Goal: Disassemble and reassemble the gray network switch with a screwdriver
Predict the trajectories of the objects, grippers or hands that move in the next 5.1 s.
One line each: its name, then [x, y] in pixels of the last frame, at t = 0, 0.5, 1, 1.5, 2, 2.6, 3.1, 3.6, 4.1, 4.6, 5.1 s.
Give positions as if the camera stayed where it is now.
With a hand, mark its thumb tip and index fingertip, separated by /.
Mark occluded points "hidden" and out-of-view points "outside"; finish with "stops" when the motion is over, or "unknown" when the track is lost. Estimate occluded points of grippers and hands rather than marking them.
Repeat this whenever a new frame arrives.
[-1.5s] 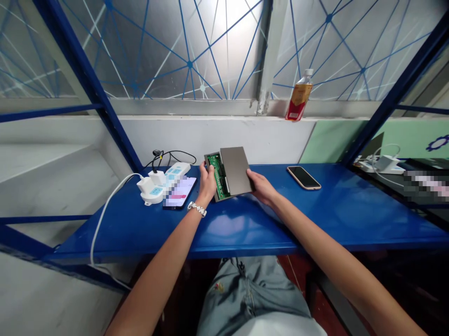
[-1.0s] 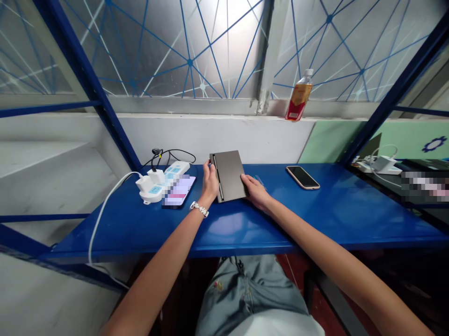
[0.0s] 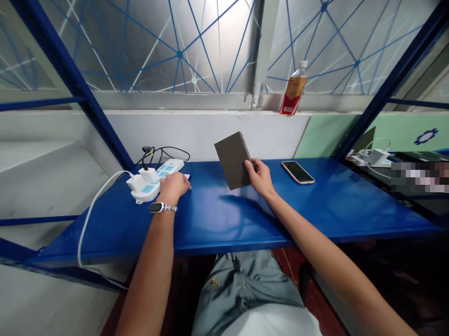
gray switch base with green circuit board: [221, 164] [228, 157] [219, 178] [228, 177] [229, 179] [229, 179] [229, 179] [229, 179] [229, 179] [229, 179] [224, 179]
gray metal switch cover: [234, 161] [227, 164] [219, 183] [225, 189] [230, 187] stops
blue-handled screwdriver: [254, 179] [254, 179] [254, 179] [254, 179] [263, 194] [259, 161] [258, 160] [258, 160] [260, 158] [264, 154] [239, 146]
left hand: [189, 188]/[187, 188] [197, 178]/[198, 179] [208, 163]/[206, 165] [222, 167]/[221, 167] [221, 166]/[219, 170] [220, 167]/[220, 171] [219, 167]/[219, 171] [220, 166]/[219, 171] [221, 165]/[219, 170] [233, 177]/[232, 176] [237, 179]/[237, 180]
right hand: [246, 161]/[244, 165] [238, 171]/[237, 162] [231, 187]/[221, 178] [232, 191]/[220, 182] [256, 182]/[262, 181] [265, 153]/[268, 152] [265, 152]/[267, 156] [266, 152]/[267, 155] [263, 152]/[263, 150] [262, 148]/[264, 150] [233, 143]/[236, 144]

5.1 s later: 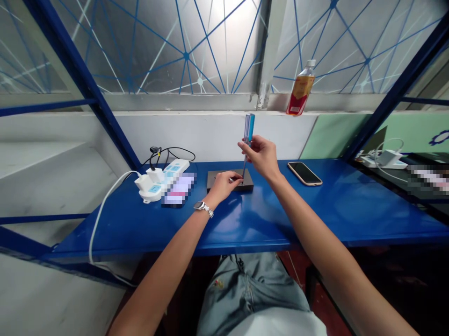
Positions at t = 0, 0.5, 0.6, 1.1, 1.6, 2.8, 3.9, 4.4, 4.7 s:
right hand: [240, 143]/[244, 145] [239, 147]/[241, 150] [238, 152]/[240, 154] [241, 163]/[244, 168] [240, 163]/[239, 164] [241, 163]/[245, 166] [240, 160]/[240, 162] [240, 147]/[241, 154] [241, 147]/[244, 155]

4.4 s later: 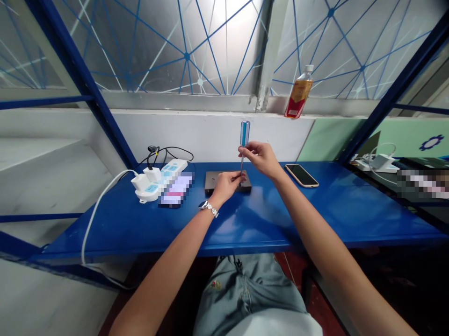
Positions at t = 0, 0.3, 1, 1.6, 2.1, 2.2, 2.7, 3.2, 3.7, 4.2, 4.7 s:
gray switch base with green circuit board: [228, 180] [228, 180] [229, 179] [228, 192] [226, 200] stops
gray metal switch cover: [239, 189] [238, 189] [239, 186] [224, 209] [227, 222] stops
blue-handled screwdriver: [243, 149] [245, 149] [261, 158] [251, 196] [251, 158] [250, 149] [243, 149] [243, 150] [242, 150] [243, 150] [238, 152]
left hand: [245, 176]/[246, 177] [245, 177]/[247, 178] [238, 189]/[219, 173] [237, 180]/[235, 169] [234, 180]/[229, 178] [233, 178]/[234, 175] [239, 178]/[240, 176] stops
right hand: [238, 148]/[239, 155] [239, 149]/[242, 157] [260, 144]/[258, 148] [246, 180]/[248, 173] [247, 147]/[251, 142] [246, 141]/[250, 135] [239, 146]/[242, 135] [238, 148]/[240, 142] [236, 146]/[246, 151] [239, 148]/[241, 148] [235, 162]/[233, 162]

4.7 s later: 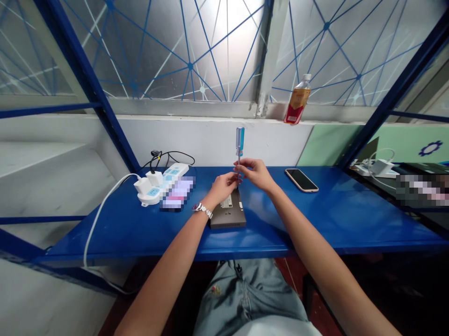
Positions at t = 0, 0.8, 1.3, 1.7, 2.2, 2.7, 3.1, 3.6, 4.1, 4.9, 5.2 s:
blue-handled screwdriver: [239, 157] [240, 155] [242, 145] [242, 142] [239, 142] [239, 153] stops

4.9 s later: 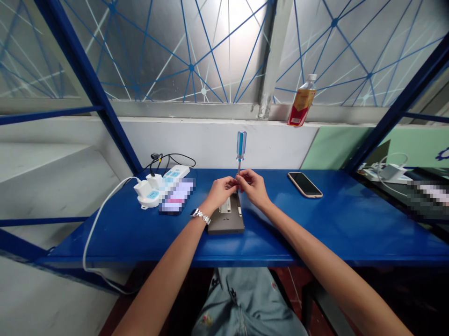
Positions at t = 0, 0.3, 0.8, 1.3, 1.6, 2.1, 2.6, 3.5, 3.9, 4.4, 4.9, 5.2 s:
gray switch base with green circuit board: [226, 210] [226, 211] [225, 210] [225, 210] [225, 210] [230, 209] [236, 208] [233, 205] [225, 199] [227, 197] [233, 194] [235, 204]
gray metal switch cover: [226, 231] [226, 231] [226, 232] [226, 232] [226, 232] [231, 232] [237, 230] [233, 197] [239, 198] [242, 193] [246, 179] [230, 163]
blue-handled screwdriver: [240, 161] [240, 161] [263, 159] [267, 168] [256, 168] [262, 191] [260, 187] stops
left hand: [240, 186]/[241, 186] [240, 186]/[240, 186] [237, 188]/[238, 188] [212, 185]/[218, 182] [197, 194]/[205, 190] [224, 194]/[217, 185] [226, 187]/[222, 201] unknown
right hand: [237, 177]/[238, 178] [237, 176]/[234, 175] [249, 169]/[248, 170] [257, 169]/[257, 172] [254, 173]/[253, 179] [263, 195]/[263, 195] [241, 199]/[248, 203] [250, 196]/[251, 188] [247, 193]/[245, 199] [252, 179]/[252, 188] [262, 167]/[263, 171] [243, 170]/[241, 167]

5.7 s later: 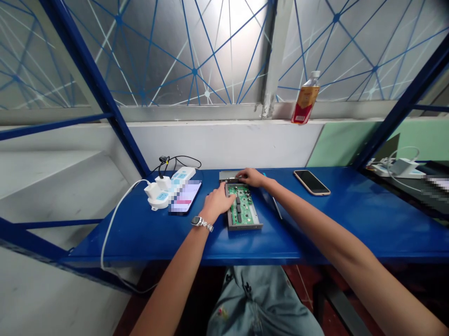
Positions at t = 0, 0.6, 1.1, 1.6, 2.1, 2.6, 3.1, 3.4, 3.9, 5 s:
gray switch base with green circuit board: [243, 206] [242, 209] [242, 217] stops
blue-handled screwdriver: [274, 202] [270, 188] [260, 157] [252, 159] [252, 163] stops
left hand: [233, 195]/[225, 184] [237, 183]/[236, 182] [241, 184]/[244, 189] [248, 185]/[248, 181] stops
right hand: [241, 180]/[237, 177] [260, 172]/[263, 170] [253, 148]/[262, 136] [247, 152]/[254, 138] [247, 154]/[253, 138] [246, 154]/[249, 139] [248, 152]/[241, 145] [239, 159]/[248, 161] [239, 158]/[248, 165] [241, 159]/[244, 162]

